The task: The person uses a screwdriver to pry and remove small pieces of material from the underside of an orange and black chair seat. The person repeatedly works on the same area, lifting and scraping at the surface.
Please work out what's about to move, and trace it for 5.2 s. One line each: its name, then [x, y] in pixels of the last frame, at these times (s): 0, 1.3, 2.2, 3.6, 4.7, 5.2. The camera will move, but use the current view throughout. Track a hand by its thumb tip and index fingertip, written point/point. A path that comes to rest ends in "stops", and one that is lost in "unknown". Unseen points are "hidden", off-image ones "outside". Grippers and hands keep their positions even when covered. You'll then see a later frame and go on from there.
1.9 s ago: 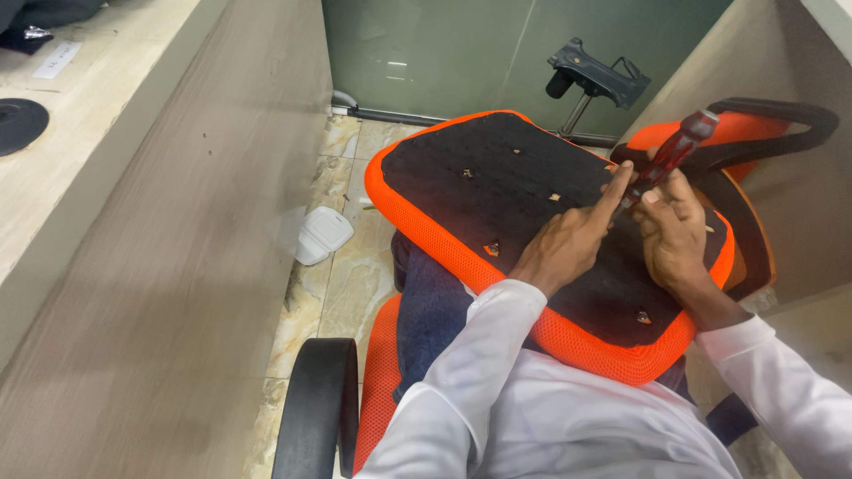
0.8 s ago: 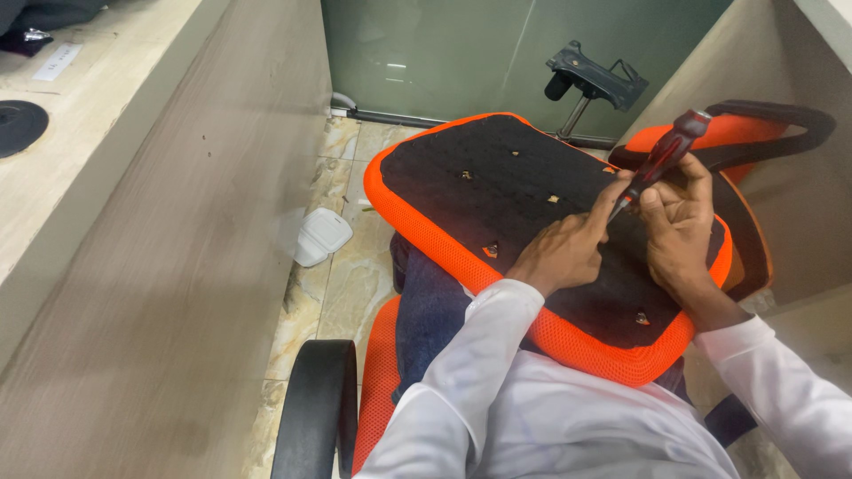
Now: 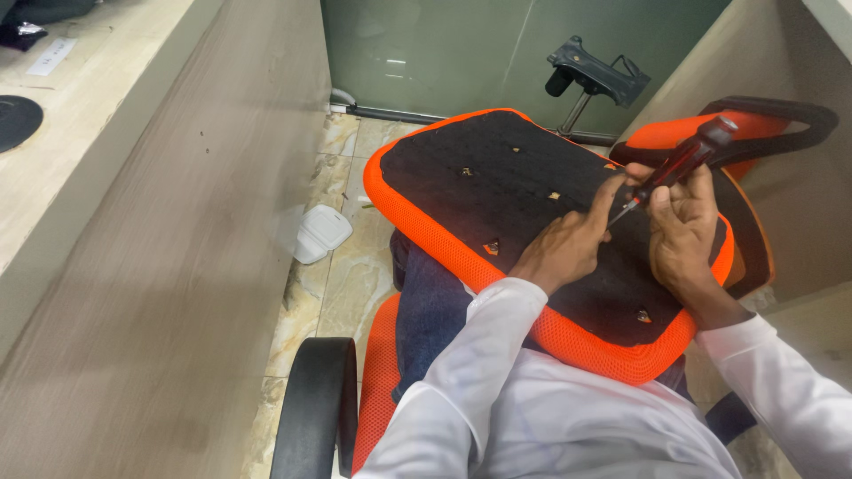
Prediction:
red-handled screwdriver: [678, 165] [661, 162] [658, 155] [670, 163] [666, 159] [661, 155]
left hand: [587, 244]/[618, 174] [588, 243]/[612, 164] [588, 241]/[611, 156] [589, 242]/[612, 161] [595, 237]/[622, 160] [588, 240]/[623, 159]
right hand: [658, 187]/[672, 155] [651, 201]/[648, 166] [645, 192]/[654, 161] [656, 196]/[653, 165] [629, 200]/[657, 167] [661, 194]/[647, 161]

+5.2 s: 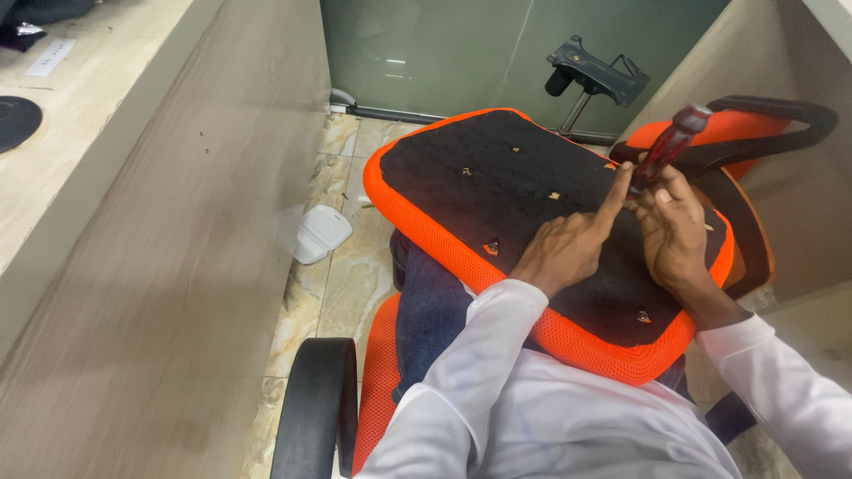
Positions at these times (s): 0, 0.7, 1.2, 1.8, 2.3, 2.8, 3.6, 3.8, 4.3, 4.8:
red-handled screwdriver: [660, 156] [668, 162] [668, 166] [673, 166] [679, 171] [656, 157] [666, 167] [674, 168] [661, 160] [660, 159]
left hand: [587, 240]/[622, 160] [590, 236]/[624, 171] [611, 242]/[609, 214] [585, 243]/[605, 228] [596, 242]/[607, 227] [583, 245]/[605, 214] [600, 252]/[610, 217] [596, 246]/[601, 232] [586, 246]/[602, 227] [589, 244]/[610, 217]
right hand: [661, 194]/[647, 162] [648, 196]/[653, 162] [633, 200]/[654, 177] [663, 195]/[649, 164] [633, 198]/[657, 169] [636, 197]/[649, 166] [623, 204]/[648, 179] [625, 203]/[643, 177] [644, 194]/[647, 162] [644, 193]/[651, 164]

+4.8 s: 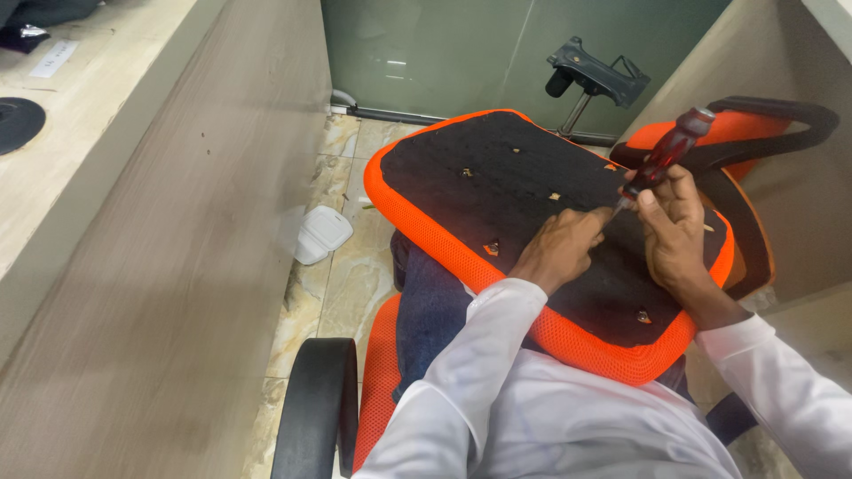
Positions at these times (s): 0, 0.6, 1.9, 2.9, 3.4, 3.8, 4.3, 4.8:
red-handled screwdriver: [660, 158] [667, 165] [674, 165] [652, 157] [666, 165] [671, 163] [674, 174] [661, 158]
left hand: [589, 244]/[610, 217] [608, 252]/[609, 221] [591, 241]/[614, 214] [583, 247]/[600, 230] [602, 241]/[598, 231] [585, 246]/[608, 227] [605, 243]/[602, 233] [585, 249]/[602, 232]
right hand: [644, 193]/[651, 164] [633, 197]/[647, 160] [627, 201]/[649, 170] [644, 195]/[645, 167] [621, 207]/[640, 178] [643, 202]/[644, 158] [617, 208]/[635, 190] [627, 205]/[630, 167]

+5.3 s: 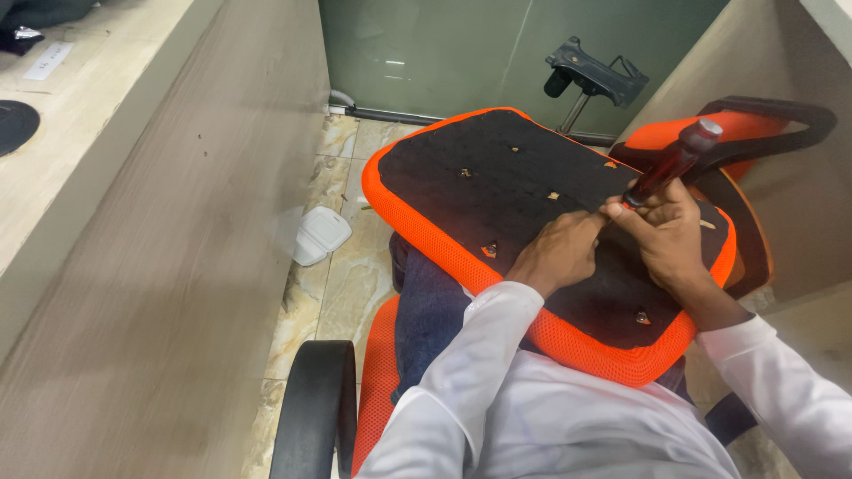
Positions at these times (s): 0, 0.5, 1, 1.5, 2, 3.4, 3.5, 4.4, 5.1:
left hand: [591, 244]/[608, 218] [590, 242]/[597, 236] [598, 259]/[595, 247] [610, 240]/[600, 233] [595, 240]/[599, 239] [599, 240]/[595, 237] [598, 237]/[594, 238] [593, 237]/[589, 240] [592, 241]/[596, 240]
right hand: [615, 207]/[631, 184] [620, 200]/[628, 183] [624, 202]/[632, 187] [613, 197]/[620, 182] [632, 200]/[629, 178] [623, 202]/[645, 175] [620, 199]/[645, 168] [614, 196]/[639, 156] [621, 193]/[645, 169]

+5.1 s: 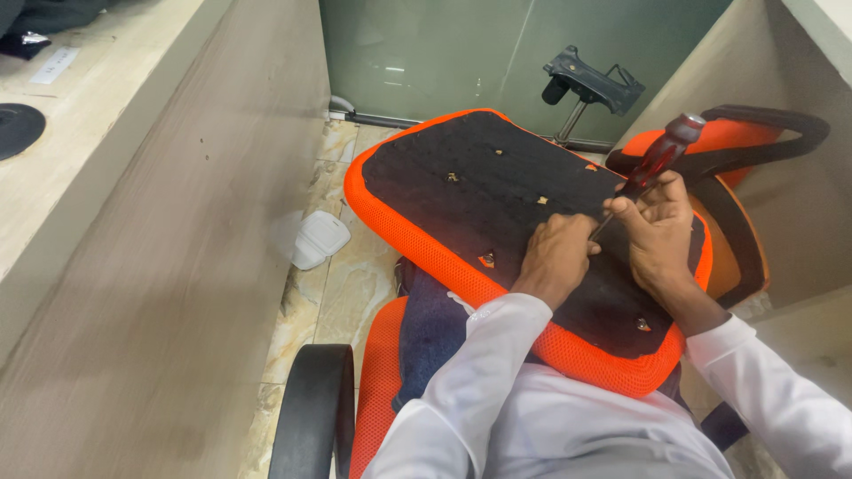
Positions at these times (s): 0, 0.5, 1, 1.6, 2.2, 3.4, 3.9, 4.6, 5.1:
right hand: [615, 197]/[639, 173] [636, 190]/[631, 160] [637, 193]/[630, 163] [616, 199]/[632, 168] [611, 202]/[636, 172] [623, 198]/[635, 167] [637, 197]/[629, 166] [629, 199]/[636, 164] [608, 205]/[628, 180]

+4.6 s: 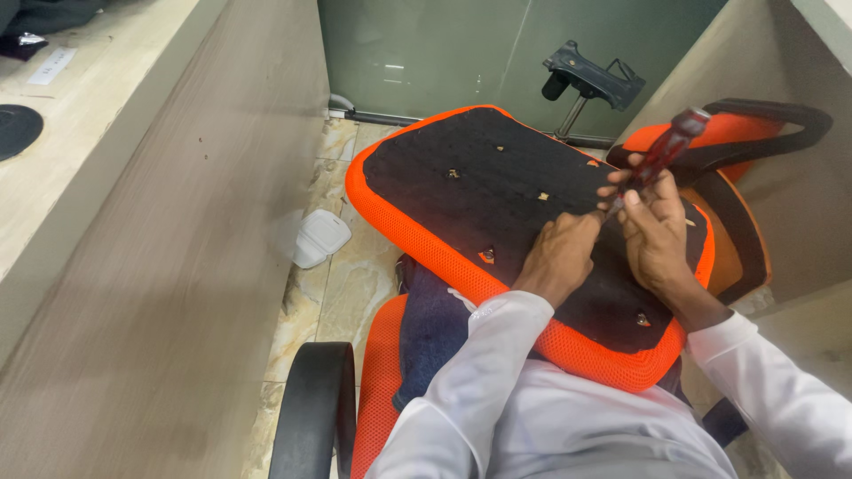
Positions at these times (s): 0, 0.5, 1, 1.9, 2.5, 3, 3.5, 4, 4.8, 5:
red-handled screwdriver: [656, 158] [651, 162] [651, 156] [654, 159] [647, 157] [686, 144] [558, 190] [533, 210] [539, 224] [538, 222]
orange and black chair seat: [532, 238] [533, 238] [534, 237] [536, 238] [537, 240] [537, 235] [535, 227] [532, 220] stops
left hand: [578, 250]/[596, 226] [593, 243]/[593, 231] [582, 256]/[598, 214] [581, 253]/[596, 211] [584, 257]/[596, 217] [585, 244]/[598, 230] [572, 228]/[576, 219] [565, 221]/[569, 213] [584, 225]/[588, 214] [584, 220]/[583, 212]
right hand: [628, 196]/[634, 161] [607, 202]/[626, 177] [638, 191]/[628, 159] [615, 200]/[629, 176] [615, 200]/[621, 181] [652, 180]/[654, 164] [581, 216]/[572, 193] [577, 241]/[569, 207] [580, 242]/[576, 217] [579, 246]/[576, 215]

